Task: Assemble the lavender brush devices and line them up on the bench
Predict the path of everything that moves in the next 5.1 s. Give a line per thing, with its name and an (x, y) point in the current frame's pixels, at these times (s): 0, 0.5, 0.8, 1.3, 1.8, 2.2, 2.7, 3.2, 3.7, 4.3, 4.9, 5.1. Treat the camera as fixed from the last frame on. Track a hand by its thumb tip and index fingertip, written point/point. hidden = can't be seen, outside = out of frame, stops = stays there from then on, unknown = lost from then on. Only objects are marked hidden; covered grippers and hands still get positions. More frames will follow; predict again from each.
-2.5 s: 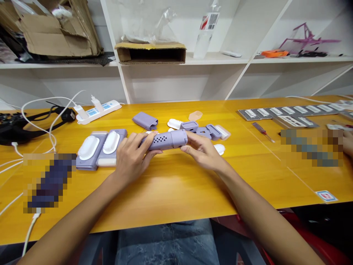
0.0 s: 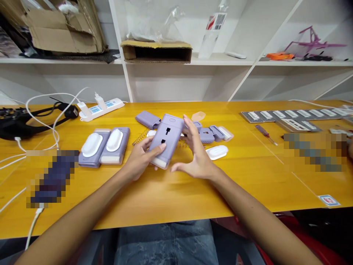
lavender brush body: (167, 141) (145, 127) (146, 129) (148, 129) (149, 129) (148, 131) (154, 135) (158, 143) (160, 144) (163, 145) stops
white oval brush head: (217, 152) (217, 152) (210, 155) (187, 166) (165, 166) (172, 159) (182, 140) (177, 140) stops
left hand: (168, 144)/(164, 138) (152, 132)/(144, 129) (153, 132)/(146, 131) (154, 133)/(146, 131) (154, 134)/(146, 131) (156, 137)/(149, 130) (163, 145)/(152, 134) (171, 158)/(168, 135) (172, 158)/(171, 141) (174, 163)/(169, 140) (177, 164)/(171, 142) (177, 164)/(171, 142)
right hand: (169, 169)/(184, 119) (214, 126)/(215, 137) (203, 142)/(215, 144) (191, 169)/(186, 160) (163, 176)/(161, 164) (168, 160)/(169, 156) (190, 127)/(179, 133) (182, 143)/(180, 123) (181, 143)/(177, 129) (176, 151)/(179, 131) (174, 151)/(176, 141) (174, 149)/(176, 143)

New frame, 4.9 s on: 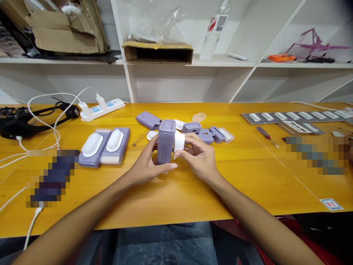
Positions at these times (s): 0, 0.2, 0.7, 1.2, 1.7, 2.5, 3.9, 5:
left hand: (177, 165)/(171, 143) (177, 166)/(172, 143) (178, 166)/(174, 143) (178, 166)/(174, 143) (175, 162)/(170, 139) (175, 159)/(171, 140) (172, 152)/(173, 152) (173, 157)/(174, 144)
right hand: (174, 152)/(177, 142) (174, 150)/(176, 144) (175, 149)/(175, 143) (175, 149)/(175, 149) (178, 151)/(177, 134) (174, 160)/(174, 130) (171, 160)/(174, 135) (178, 153)/(178, 134)

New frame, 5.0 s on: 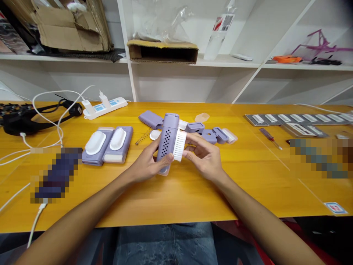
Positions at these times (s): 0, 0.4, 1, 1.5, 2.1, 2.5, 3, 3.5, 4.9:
lavender brush body: (168, 142) (171, 144) (170, 145) (174, 144) (177, 150) (185, 145) (185, 153) (185, 154) (132, 127)
white oval brush head: (180, 145) (182, 147) (182, 147) (185, 145) hidden hidden hidden hidden (140, 121)
white oval brush head: (155, 135) (155, 135) (155, 135) (155, 135) (155, 135) (155, 135) (161, 136) (166, 140) (169, 141)
metal coil spring: (143, 138) (143, 138) (143, 138) (143, 138) (143, 138) (143, 138) (150, 137) (155, 137) (162, 138)
left hand: (177, 156)/(178, 143) (180, 161)/(178, 138) (177, 156)/(179, 140) (172, 148)/(171, 130) (171, 146)/(171, 131) (176, 152)/(171, 136) (162, 147)/(163, 139) (163, 152)/(158, 139) (140, 125)/(141, 125)
right hand: (181, 153)/(182, 134) (185, 148)/(185, 137) (188, 148)/(184, 134) (184, 149)/(183, 130) (184, 150)/(178, 139) (191, 143)/(182, 134) (190, 143)/(185, 139) (189, 143)/(183, 139) (158, 168)/(153, 146)

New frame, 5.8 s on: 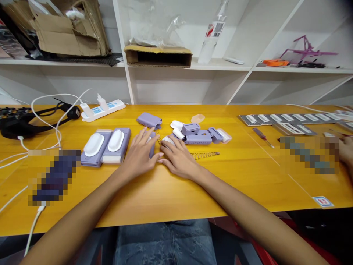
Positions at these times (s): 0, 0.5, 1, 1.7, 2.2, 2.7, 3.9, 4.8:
lavender brush body: (150, 145) (137, 134) (135, 137) (135, 145) stops
white oval brush head: (152, 142) (143, 138) (135, 134) (136, 139) stops
white oval brush head: (167, 140) (168, 142) (169, 143) (168, 147) stops
metal coil spring: (205, 155) (205, 155) (205, 155) (198, 162) (193, 152) (176, 158) (178, 163) (180, 163)
small lavender plastic plate: (175, 138) (175, 138) (175, 138) (175, 138) (175, 138) (175, 138) (179, 147) (182, 150)
left hand: (160, 153)/(159, 137) (146, 144)/(149, 138) (151, 146)/(156, 140) (168, 161)/(166, 150) (170, 159)/(172, 148) (178, 165)/(180, 156) (176, 168)/(179, 159) (177, 168)/(180, 159)
right hand: (159, 160)/(159, 151) (160, 158)/(161, 153) (165, 157)/(162, 155) (198, 168)/(194, 158) (193, 151)/(194, 153) (179, 153)/(178, 156) (183, 150)/(175, 147) (188, 154)/(186, 154)

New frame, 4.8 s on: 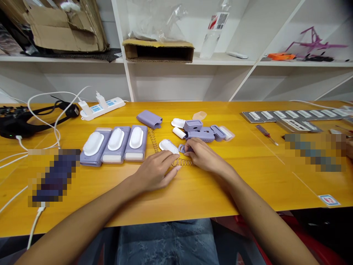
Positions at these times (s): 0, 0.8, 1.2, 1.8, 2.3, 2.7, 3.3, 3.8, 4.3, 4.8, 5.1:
metal coil spring: (183, 163) (179, 164) (179, 157) (184, 151) (183, 155) (182, 156) (183, 156) (184, 157) (189, 155) (191, 156) (189, 159)
small lavender plastic plate: (183, 149) (182, 159) (175, 155) (158, 149) hidden hidden hidden hidden hidden hidden (169, 164)
left hand: (178, 167)/(181, 158) (182, 169)/(182, 158) (171, 154)/(169, 158) (164, 146)/(162, 146) (177, 162)/(177, 161) (177, 161)/(178, 164) (177, 161)/(178, 164) (177, 162)/(178, 164) (177, 162)/(178, 161) (176, 163)/(182, 163) (173, 163)/(182, 163)
right hand: (189, 152)/(187, 152) (182, 162)/(181, 162) (180, 161)/(182, 156) (181, 157)/(184, 146) (181, 159)/(180, 151) (182, 160)/(180, 152) (183, 159)/(180, 152) (180, 161)/(180, 155) (179, 163)/(183, 156) (180, 168)/(182, 159) (185, 170)/(185, 161)

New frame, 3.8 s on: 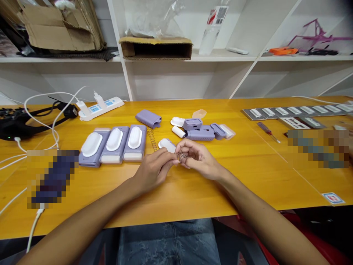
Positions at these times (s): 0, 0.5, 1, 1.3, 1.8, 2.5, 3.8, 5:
metal coil spring: (183, 157) (188, 155) (189, 156) (188, 158) (186, 160) (188, 156) (187, 149) (181, 153)
small lavender plastic plate: hidden hidden hidden (168, 164) (166, 163) hidden (161, 148) (174, 151)
left hand: (176, 162)/(177, 163) (176, 162)/(177, 160) (174, 163)/(181, 162) (171, 163)/(181, 163) (170, 162)/(181, 164) (172, 160)/(176, 160) (167, 152)/(171, 139) (176, 159)/(180, 146)
right hand: (178, 161)/(179, 154) (178, 163)/(182, 155) (179, 168)/(181, 159) (184, 170)/(184, 161) (185, 170)/(180, 160) (178, 156)/(173, 156) (178, 150)/(180, 152) (175, 156)/(178, 156)

